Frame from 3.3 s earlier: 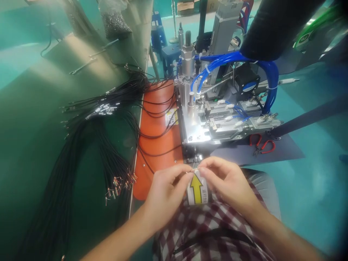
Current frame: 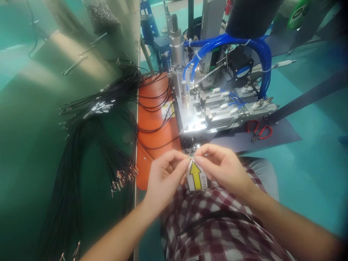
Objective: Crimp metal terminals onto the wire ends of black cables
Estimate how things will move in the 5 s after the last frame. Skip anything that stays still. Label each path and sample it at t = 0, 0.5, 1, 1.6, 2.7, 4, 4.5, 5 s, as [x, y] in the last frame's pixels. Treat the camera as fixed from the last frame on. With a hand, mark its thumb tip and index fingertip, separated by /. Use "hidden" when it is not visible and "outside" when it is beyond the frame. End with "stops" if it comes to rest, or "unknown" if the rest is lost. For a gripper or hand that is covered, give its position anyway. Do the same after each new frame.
left hand: [192, 160]/[190, 166] [195, 166]/[192, 173] [194, 162]/[191, 166] [193, 149]/[191, 157] [194, 150]/[190, 157] [191, 149]/[188, 156] [193, 149]/[190, 156] [197, 147]/[193, 154]
right hand: [193, 159]/[196, 163] [192, 160]/[198, 164] [194, 157]/[194, 163] [195, 152]/[196, 157] [195, 147]/[197, 153] [195, 153]/[196, 158] [194, 149]/[195, 150] [200, 145]/[199, 151]

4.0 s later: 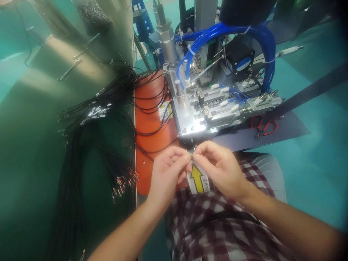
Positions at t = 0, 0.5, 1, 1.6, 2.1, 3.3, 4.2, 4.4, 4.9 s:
left hand: [190, 153]/[188, 160] [192, 153]/[189, 161] [196, 150]/[193, 158] [196, 150]/[193, 157] [193, 151]/[191, 158] [197, 149]/[192, 157] [194, 150]/[191, 159] [194, 151]/[190, 159] [187, 150]/[186, 157]
right hand: [195, 157]/[196, 163] [194, 152]/[195, 153] [199, 148]/[199, 154] [199, 154]/[199, 154] [198, 158]/[199, 164] [197, 148]/[197, 154] [202, 155]/[201, 155] [199, 157]/[199, 159] [193, 158]/[193, 161]

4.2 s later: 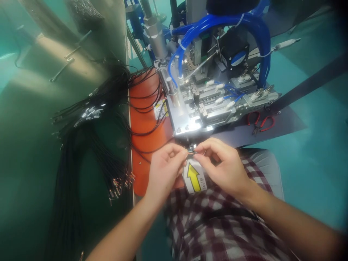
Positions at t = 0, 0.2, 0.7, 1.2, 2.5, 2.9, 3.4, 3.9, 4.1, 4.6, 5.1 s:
black cable with stripped wire ends: [141, 154] [141, 155] [138, 153] [131, 154] [125, 158] [130, 158] [133, 157] stops
left hand: [189, 150]/[186, 159] [188, 151]/[185, 159] [182, 150]/[181, 158] [174, 151]/[173, 159] [171, 155]/[170, 161] [179, 155]/[176, 164] [180, 156]/[178, 164] [180, 157]/[178, 166] [180, 158]/[177, 166] [178, 156]/[177, 164] [185, 156]/[183, 163]
right hand: [197, 154]/[196, 154] [194, 157]/[194, 159] [188, 158]/[188, 161] [180, 158]/[181, 159] [177, 162]/[176, 171] [184, 161]/[186, 161] [185, 159]/[186, 162] [180, 159]/[185, 164] [180, 159]/[186, 164] [181, 159]/[185, 164] [186, 154]/[188, 161]

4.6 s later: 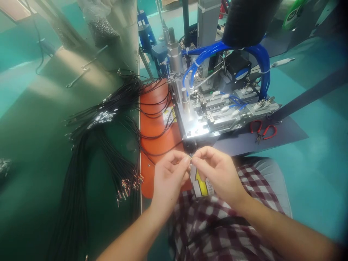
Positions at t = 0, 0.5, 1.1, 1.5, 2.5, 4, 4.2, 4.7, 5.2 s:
black cable with stripped wire ends: [147, 156] [149, 156] [155, 151] stops
left hand: [190, 157]/[188, 164] [196, 157]/[194, 164] [193, 158]/[199, 153] [191, 157]/[198, 151] stops
right hand: [193, 160]/[196, 164] [197, 155]/[199, 162] [204, 144]/[209, 153] [202, 145]/[208, 153] [202, 143]/[209, 153] [207, 145]/[208, 155] [206, 148]/[208, 155] stops

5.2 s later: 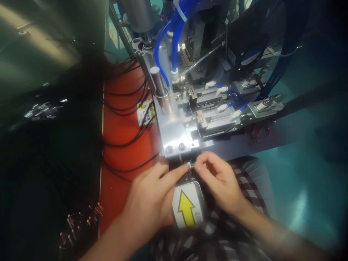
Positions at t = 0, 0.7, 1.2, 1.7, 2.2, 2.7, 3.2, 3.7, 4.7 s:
right hand: [197, 164]/[200, 173] [196, 162]/[199, 170] [196, 164]/[199, 173] [196, 164]/[199, 172] [196, 165]/[199, 172] [195, 164]/[197, 171] [191, 173]/[193, 180] [195, 165]/[197, 173] [193, 162]/[194, 167]

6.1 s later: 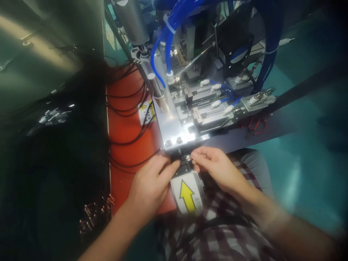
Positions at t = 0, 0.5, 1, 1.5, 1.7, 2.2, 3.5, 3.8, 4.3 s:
black cable with stripped wire ends: [123, 169] [123, 169] [123, 169] [121, 169] [116, 169] [111, 167] [119, 171] [119, 170] [113, 185]
left hand: [167, 169]/[177, 163] [167, 169]/[178, 163] [167, 169]/[178, 162] [166, 167]/[173, 164] [158, 172]/[165, 171] [145, 174]/[157, 169] [141, 181]/[151, 174] [141, 180]/[151, 174] [145, 182]/[152, 179]
right hand: [191, 152]/[193, 162] [194, 154]/[196, 163] [191, 151]/[196, 162] [189, 152]/[196, 162] [190, 152]/[197, 162] [190, 152]/[198, 162] [199, 152]/[203, 162] [210, 157]/[214, 169] [242, 194]/[244, 197]

